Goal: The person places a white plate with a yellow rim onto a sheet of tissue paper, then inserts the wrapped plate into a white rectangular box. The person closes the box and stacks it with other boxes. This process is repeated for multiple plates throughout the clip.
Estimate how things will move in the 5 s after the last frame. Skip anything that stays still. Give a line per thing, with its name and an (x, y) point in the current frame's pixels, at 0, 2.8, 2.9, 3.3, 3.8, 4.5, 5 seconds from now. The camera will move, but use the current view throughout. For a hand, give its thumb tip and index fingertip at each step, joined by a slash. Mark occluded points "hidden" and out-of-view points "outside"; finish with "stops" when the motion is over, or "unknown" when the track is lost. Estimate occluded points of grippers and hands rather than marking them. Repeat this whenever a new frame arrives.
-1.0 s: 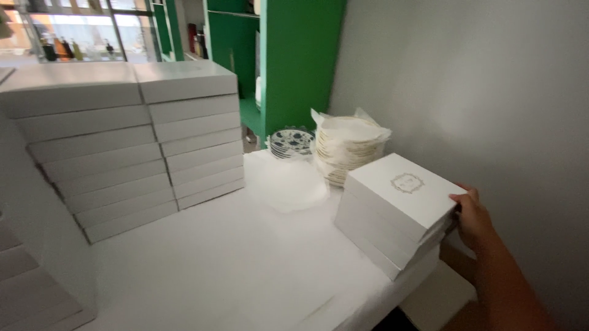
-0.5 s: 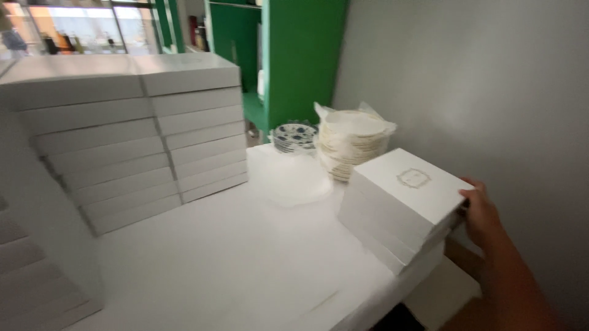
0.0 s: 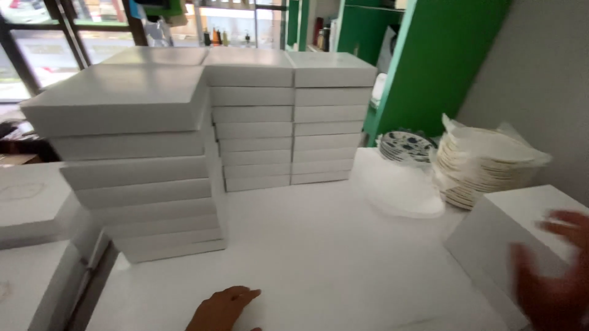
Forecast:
white plate with yellow rim: hidden hidden hidden (334, 202) (298, 272) (290, 278) (321, 229)
white plate with yellow rim: hidden (454, 80) (450, 83) (330, 209) hidden hidden (294, 285)

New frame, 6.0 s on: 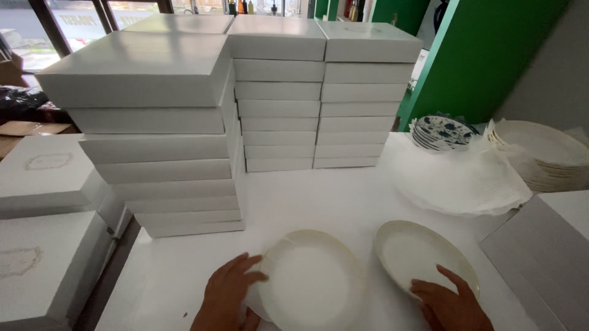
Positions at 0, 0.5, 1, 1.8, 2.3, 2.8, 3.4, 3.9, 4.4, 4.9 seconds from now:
white plate with yellow rim: (425, 263) (423, 267) (423, 267) (423, 267) (423, 267) (423, 268) (388, 243) (316, 275) (310, 284) (310, 282)
left hand: (248, 315)/(266, 281) (254, 306)/(262, 300) (242, 288)/(247, 302) (256, 245)/(251, 226) (276, 326)/(289, 300) outside/(274, 313) outside/(260, 325) outside/(279, 326) (265, 330)/(282, 322) outside/(270, 289)
right hand: (423, 300)/(414, 292) (382, 317)/(388, 276) unknown

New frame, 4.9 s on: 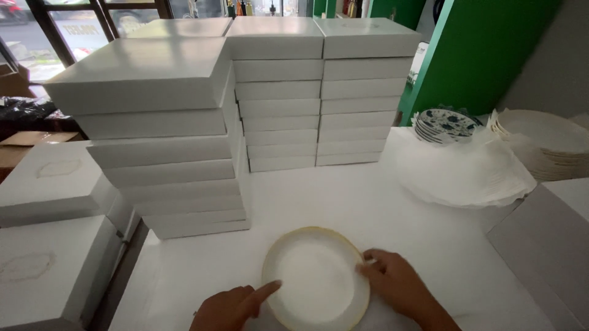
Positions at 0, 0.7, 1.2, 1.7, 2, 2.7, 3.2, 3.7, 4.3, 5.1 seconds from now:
white box with gold emblem: (57, 173) (57, 173) (57, 173) (50, 179) (37, 172) outside (323, 186) (308, 198) (304, 204) (300, 214)
left hand: outside/(277, 288) (276, 329)/(281, 312) (97, 239)/(89, 243) (102, 205)/(64, 189) (74, 189)/(42, 183) outside (346, 208)/(338, 144) (280, 199)/(265, 170) (281, 220)/(267, 194) (297, 237)/(276, 205)
right hand: (359, 259)/(355, 262) (365, 275)/(354, 282) unknown

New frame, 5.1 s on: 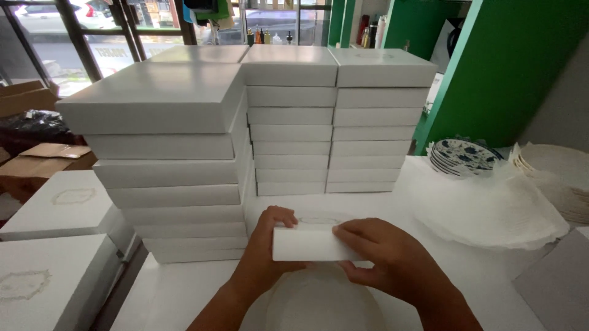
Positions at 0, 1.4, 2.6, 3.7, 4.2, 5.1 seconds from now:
white plate with yellow rim: (324, 305) (324, 305) (324, 305) (324, 305) (324, 305) (382, 316)
white box with gold emblem: (318, 239) (325, 234) (325, 230) (332, 226) (330, 222) (338, 222)
left hand: (314, 263)/(294, 229) (294, 239)/(288, 231) (279, 218)/(271, 244) (271, 253)/(305, 226) (294, 249)/(313, 233) (296, 251)/(303, 255)
right hand: (344, 266)/(335, 230) (354, 253)/(358, 222) (393, 222)/(380, 187) (393, 204)/(380, 201) (381, 304)/(398, 310) outside/(420, 320)

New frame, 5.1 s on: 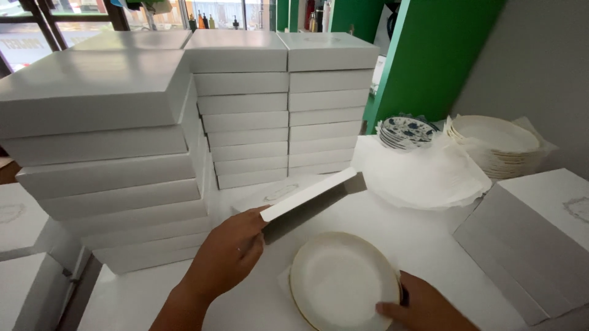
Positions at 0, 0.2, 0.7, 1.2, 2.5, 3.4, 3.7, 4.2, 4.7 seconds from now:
white plate with yellow rim: (345, 283) (343, 280) (371, 277) (366, 265) hidden (302, 201) (287, 194) (284, 201) (287, 212)
white tissue paper sheet: (287, 283) (280, 286) (299, 271) (354, 316) hidden hidden hidden hidden hidden
white box with gold emblem: (294, 202) (297, 203) (303, 209) (319, 216) (349, 248) (302, 220) (289, 217) (286, 222) (287, 227)
left hand: (258, 237)/(266, 239) (264, 241)/(283, 217) (279, 266)/(302, 236) (299, 284)/(291, 284) (294, 248)/(290, 220) (238, 218)/(266, 226) (254, 227)/(228, 195) (244, 230)/(233, 205) (236, 222)/(237, 210)
right hand: (376, 307)/(378, 281) (379, 295)/(383, 272) (415, 298)/(422, 284) (394, 269)/(394, 267) (402, 258)/(389, 255) (317, 226)/(324, 205) (297, 220)/(340, 189) (311, 222)/(329, 194) (317, 225)/(355, 197)

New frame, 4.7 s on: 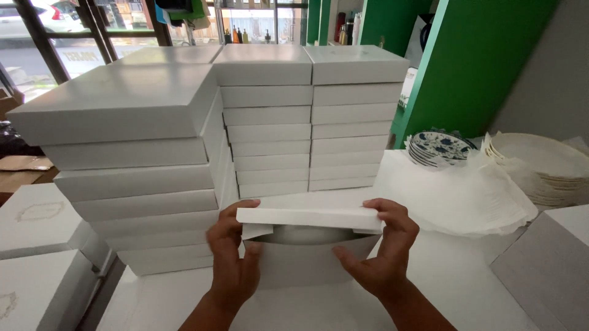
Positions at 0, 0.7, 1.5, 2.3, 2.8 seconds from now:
left hand: (256, 238)/(258, 225) (246, 238)/(260, 230) (262, 242)/(248, 230) (267, 243)/(258, 228) (274, 240)/(276, 230)
right hand: (340, 245)/(382, 219) (380, 231)/(379, 228) (379, 225)/(374, 220) (354, 232)/(361, 216) (346, 232)/(347, 226)

